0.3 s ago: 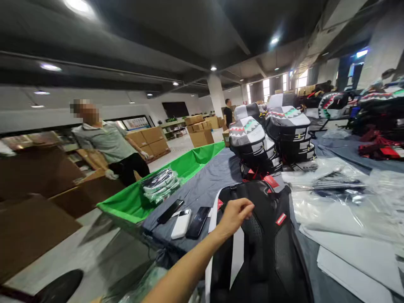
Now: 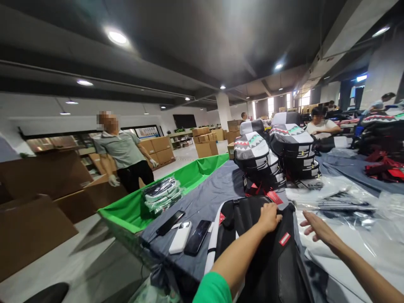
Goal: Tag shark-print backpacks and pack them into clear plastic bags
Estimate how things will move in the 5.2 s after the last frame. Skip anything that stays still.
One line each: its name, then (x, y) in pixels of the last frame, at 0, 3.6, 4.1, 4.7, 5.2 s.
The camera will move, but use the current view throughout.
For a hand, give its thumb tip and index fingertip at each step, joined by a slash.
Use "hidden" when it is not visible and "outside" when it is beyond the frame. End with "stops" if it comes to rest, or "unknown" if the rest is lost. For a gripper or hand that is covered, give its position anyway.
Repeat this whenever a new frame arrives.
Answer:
black backpack with white trim: (259, 252) hidden (260, 242) (263, 247) (258, 262)

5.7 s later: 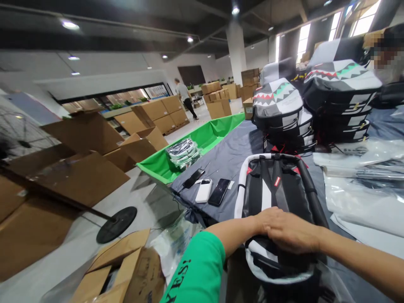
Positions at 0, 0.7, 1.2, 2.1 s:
black backpack with white trim: (276, 215) (281, 217) (280, 223) (286, 218)
left hand: (285, 225)/(286, 222) (283, 220)/(283, 200) (296, 215)/(287, 195) (295, 213)/(292, 195)
right hand: (274, 236)/(272, 237) (281, 223)/(271, 221) (289, 201)/(286, 191) outside

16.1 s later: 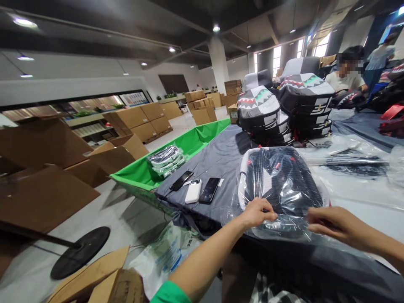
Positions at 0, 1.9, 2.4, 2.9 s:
left hand: (278, 217)/(274, 220) (251, 213)/(246, 215) (251, 213)/(247, 216) (252, 212)/(250, 212)

